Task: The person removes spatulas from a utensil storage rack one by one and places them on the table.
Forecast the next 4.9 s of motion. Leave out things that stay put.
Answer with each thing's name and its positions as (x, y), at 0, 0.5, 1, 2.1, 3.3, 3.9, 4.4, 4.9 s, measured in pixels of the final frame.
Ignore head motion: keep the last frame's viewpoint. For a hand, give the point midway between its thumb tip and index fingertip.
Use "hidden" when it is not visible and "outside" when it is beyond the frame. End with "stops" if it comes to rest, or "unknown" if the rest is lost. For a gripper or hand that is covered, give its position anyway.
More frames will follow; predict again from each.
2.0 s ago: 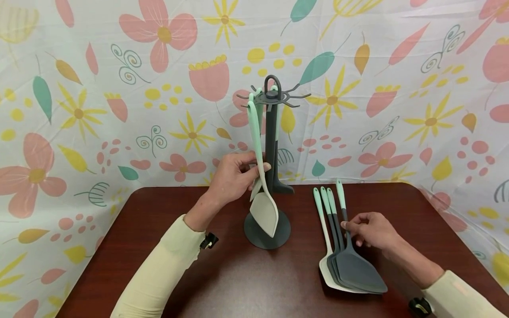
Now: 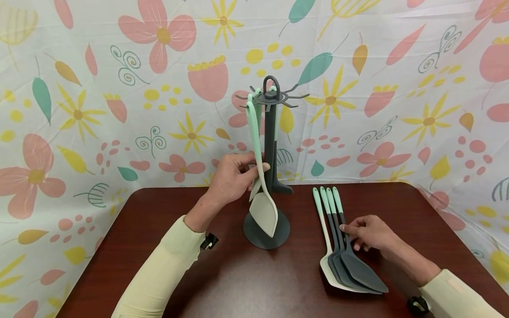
right hand: (351, 232) (355, 229) (357, 216) (322, 174) (287, 159) (277, 150) stops

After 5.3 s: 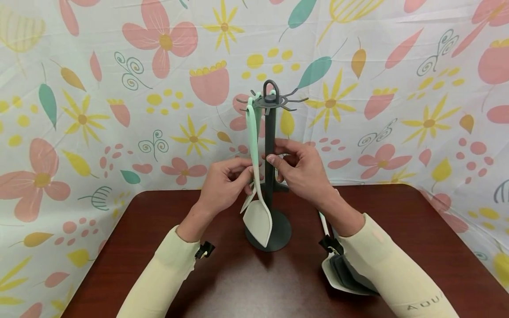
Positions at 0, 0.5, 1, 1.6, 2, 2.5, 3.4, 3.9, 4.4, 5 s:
white spatula with mint handle: (257, 183) (261, 180) (260, 180) (261, 180) (260, 181) (259, 182) (255, 183) (253, 185) (250, 190) (244, 195)
left hand: (265, 169) (262, 166) (266, 170) (268, 172) (268, 172) (266, 173) (263, 175) (260, 177) (257, 181) (252, 184)

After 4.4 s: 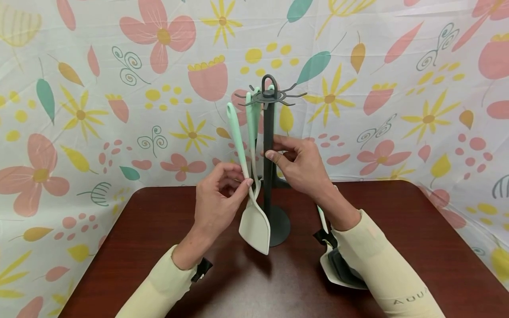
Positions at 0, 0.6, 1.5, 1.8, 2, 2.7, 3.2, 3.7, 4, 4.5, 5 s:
white spatula with mint handle: (249, 185) (242, 191) (233, 202) (231, 205) (229, 207) (227, 217) (226, 221) (226, 225) (225, 227) (224, 233) (224, 237)
left hand: (256, 176) (250, 180) (242, 188) (240, 190) (238, 191) (237, 200) (237, 204) (236, 209) (235, 211) (234, 218) (234, 222)

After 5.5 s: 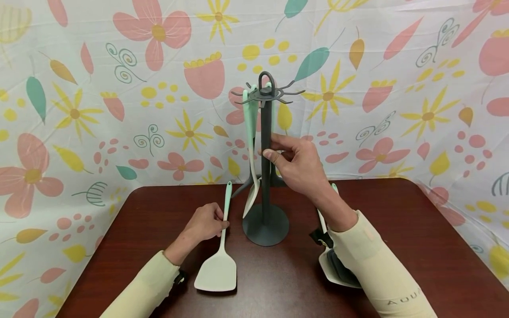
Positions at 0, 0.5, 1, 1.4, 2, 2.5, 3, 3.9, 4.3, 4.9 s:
left hand: (234, 222) (234, 224) (234, 225) (234, 224) (232, 221) (234, 208) (241, 191) (255, 173) (261, 171) (262, 173)

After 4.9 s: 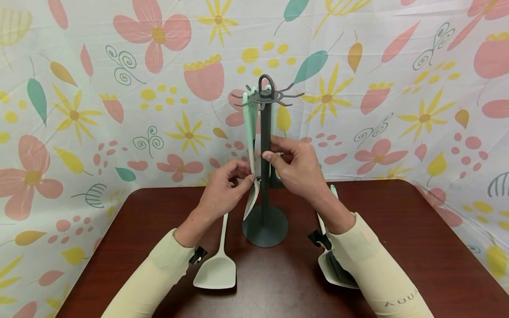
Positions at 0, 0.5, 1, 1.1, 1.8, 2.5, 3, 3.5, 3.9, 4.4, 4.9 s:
white spatula with mint handle: (252, 166) (253, 167) (253, 169) (253, 169) (249, 169) (245, 168) (241, 169) (236, 171) (232, 175) (228, 180) (225, 186)
left hand: (262, 174) (262, 178) (264, 178) (264, 178) (260, 178) (257, 178) (253, 179) (248, 180) (244, 183) (238, 187) (235, 191)

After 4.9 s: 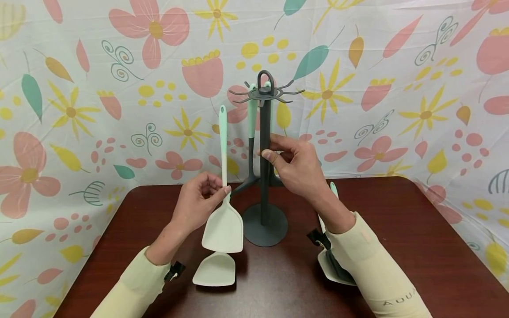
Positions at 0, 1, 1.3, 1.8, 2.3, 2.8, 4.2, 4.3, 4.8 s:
white spatula with mint handle: (224, 185) (215, 206) (215, 215) (214, 223) (213, 230) (214, 235) stops
left hand: (234, 189) (224, 208) (224, 215) (223, 223) (222, 229) (223, 234) (223, 238) (222, 238) (217, 232)

